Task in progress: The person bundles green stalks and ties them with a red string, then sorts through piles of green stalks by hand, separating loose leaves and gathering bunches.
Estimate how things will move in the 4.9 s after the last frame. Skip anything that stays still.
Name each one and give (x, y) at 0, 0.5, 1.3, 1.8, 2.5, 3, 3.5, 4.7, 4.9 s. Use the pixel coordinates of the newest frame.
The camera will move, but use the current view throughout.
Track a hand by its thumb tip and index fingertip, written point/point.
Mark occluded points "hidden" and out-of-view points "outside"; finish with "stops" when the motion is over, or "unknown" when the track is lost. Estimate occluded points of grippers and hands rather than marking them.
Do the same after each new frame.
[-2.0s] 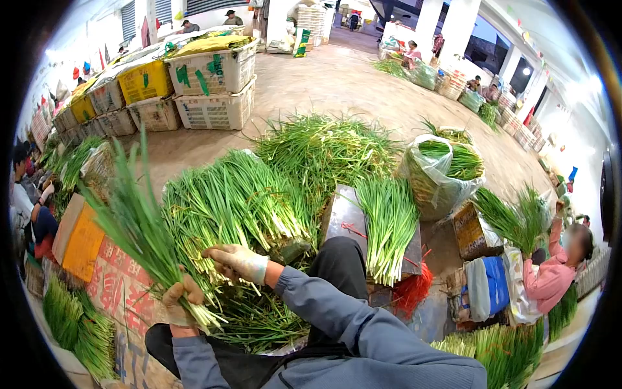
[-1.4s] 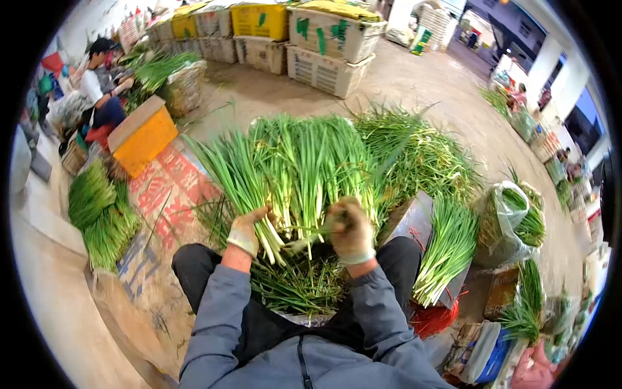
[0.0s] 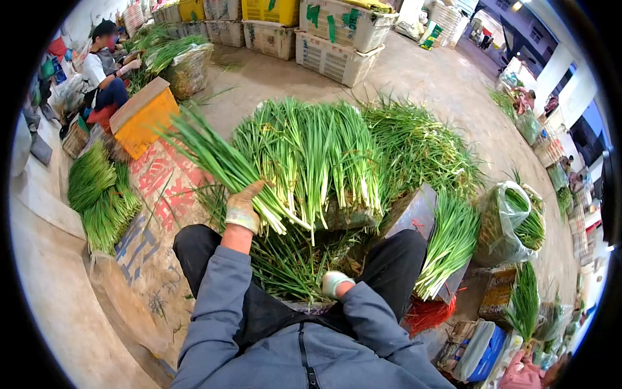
handful of green stalks: (233, 170) (321, 162) (452, 239) hidden hidden hidden hidden hidden hidden
red string: (418, 225) (418, 225) (418, 225) (418, 225) (418, 225) (418, 225) (419, 238) (410, 237) (413, 239)
left hand: (260, 183)/(258, 180) (316, 215)/(317, 200) (439, 259)/(432, 240) (450, 258)/(434, 245) (454, 261)/(439, 231) (449, 255)/(431, 236) (407, 231)/(406, 232) (407, 217)/(404, 214) (422, 228)/(424, 216)
right hand: (319, 289)/(323, 285) (328, 236)/(363, 198) (443, 242)/(459, 246) (405, 322)/(401, 316) (502, 241)/(501, 240) (513, 289)/(526, 280) (452, 290)/(457, 288) (455, 283)/(453, 284) (453, 284)/(452, 284)

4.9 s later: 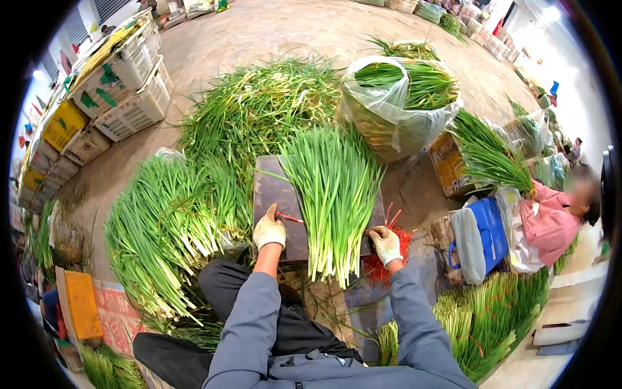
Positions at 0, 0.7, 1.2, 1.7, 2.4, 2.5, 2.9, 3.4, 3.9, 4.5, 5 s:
large bundle of green stalks: (332, 199) (332, 199) (332, 199) (324, 194) (316, 194) stops
red string: (294, 220) (297, 220) (300, 227) (308, 220) (292, 219) (292, 219) (295, 221) (299, 220) (302, 220) (312, 224) (306, 222)
left hand: (277, 219)/(270, 205) (284, 214)/(281, 211) (294, 224)/(273, 210) (295, 221)/(281, 200) (289, 224)/(268, 210) (289, 225)/(268, 210) (290, 230)/(278, 205) (294, 223)/(285, 207) (296, 223)/(291, 208) (310, 227)/(308, 214) (321, 259)/(286, 224)
right hand: (371, 233)/(372, 232) (372, 229)/(374, 227) (385, 232)/(388, 230) (313, 226)/(314, 222) (292, 224)/(296, 221) (292, 224)/(297, 221) (294, 226)/(298, 223) (297, 229)/(301, 225) (298, 231)/(304, 220) (308, 230)/(312, 222) (305, 221)/(307, 230)

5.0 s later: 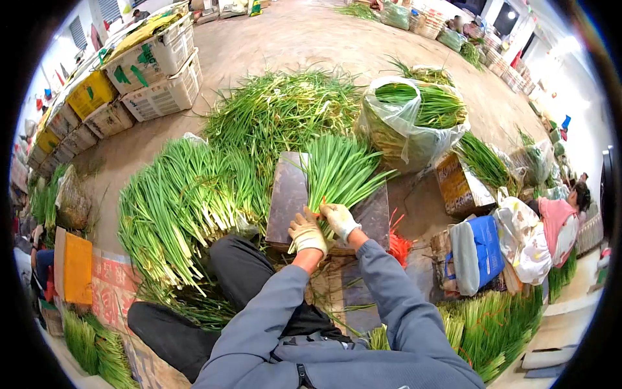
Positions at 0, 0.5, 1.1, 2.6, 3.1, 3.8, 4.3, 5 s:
large bundle of green stalks: (332, 190) (340, 200) (329, 201) (317, 201) (316, 201) (315, 202) (315, 201) (310, 202)
red string: (319, 212) (333, 217) (324, 221) (314, 224) (312, 224) (311, 224) (316, 213) (308, 223)
left hand: (330, 243)/(303, 208) (327, 238)/(312, 216) (325, 227)/(328, 229) (318, 230)/(317, 225) (314, 229)/(316, 225) (313, 229)/(313, 225) (300, 217)/(318, 224) (311, 239)/(309, 232)
right hand: (320, 207)/(321, 216) (356, 223)/(353, 225) (330, 225)/(329, 224) (325, 248)/(332, 244) (322, 265)/(329, 265) (311, 261)/(320, 260) (332, 234)/(330, 229) (320, 228)/(324, 224)

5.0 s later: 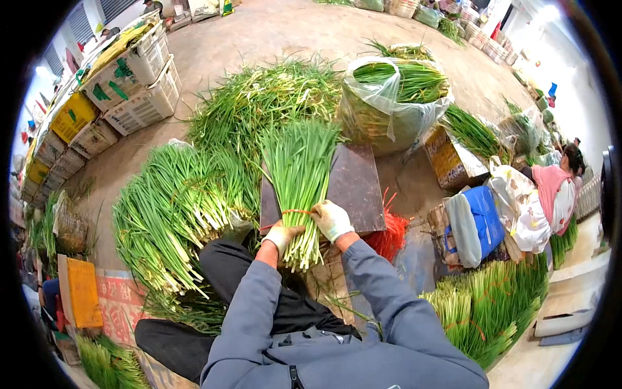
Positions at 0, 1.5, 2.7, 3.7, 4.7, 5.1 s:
large bundle of green stalks: (299, 190) (323, 185) (334, 189) (343, 192) (337, 195) (327, 179)
red string: (299, 211) (296, 196) (331, 214) (330, 216) (332, 216) (312, 207)
left hand: (304, 227)/(302, 220) (295, 221)/(295, 204) (334, 238)/(308, 203) (329, 241)/(308, 206) (327, 229)/(315, 201) (319, 227)/(298, 206)
right hand: (312, 215)/(316, 210) (298, 203)/(301, 193) (342, 212)/(335, 215) (354, 214)/(343, 215) (345, 216)/(340, 220) (312, 196)/(313, 205)

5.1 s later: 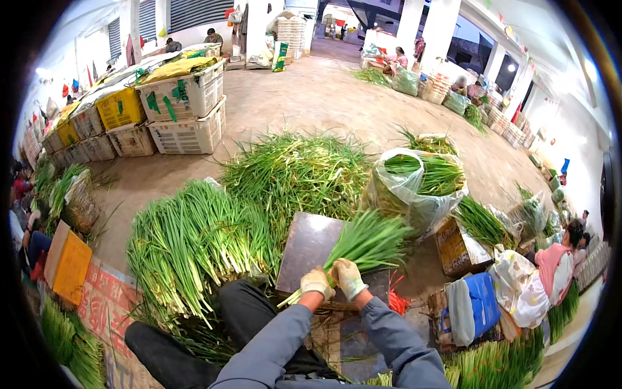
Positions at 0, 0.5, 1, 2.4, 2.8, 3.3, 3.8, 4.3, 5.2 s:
large bundle of green stalks: (356, 251) (336, 250) (384, 238) outside outside outside stops
red string: (331, 273) (324, 276) (338, 290) outside hidden hidden hidden hidden hidden
small bunch of green stalks: hidden hidden hidden hidden hidden hidden (183, 295) (196, 294) (176, 298)
left hand: (333, 292)/(318, 271) (327, 284)/(320, 274) (345, 300)/(337, 271) (332, 319)/(334, 305) (229, 320)/(225, 305) (165, 325)/(164, 319) (195, 320)/(199, 319) (207, 320)/(210, 326) (192, 319)/(200, 317)
right hand: (335, 264)/(334, 272) (358, 278)/(351, 284) (363, 263)/(358, 254) outside (412, 367)/(410, 371) (199, 319)/(212, 314) (197, 336)/(203, 335) (215, 323)/(216, 324) (200, 339)/(203, 337)

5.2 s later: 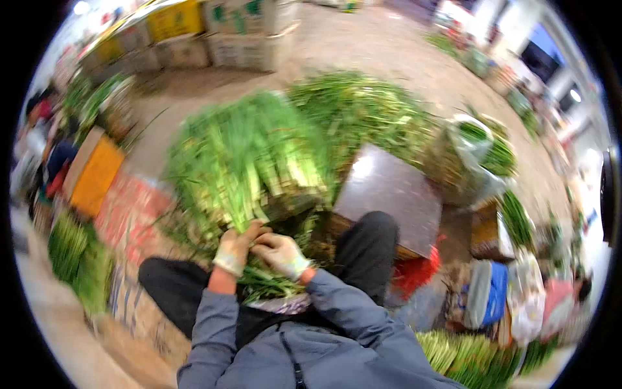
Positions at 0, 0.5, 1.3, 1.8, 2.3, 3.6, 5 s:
small bunch of green stalks: (238, 199) (120, 185) (172, 187) (222, 196) (238, 200) (148, 216) (136, 207)
leafy green stalk: hidden hidden hidden hidden hidden (261, 174) (211, 140)
left hand: (253, 226)/(261, 225) (156, 193)/(165, 190) (185, 198)/(194, 197) (240, 218)/(238, 216) (249, 227)/(246, 226) (183, 219)/(162, 217) (145, 208)/(153, 205)
right hand: (255, 251)/(257, 250) (260, 237)/(272, 234) (245, 216)/(253, 218) (245, 243)/(252, 247) (253, 233)/(251, 234) (256, 199)/(255, 200) (221, 160)/(227, 153)

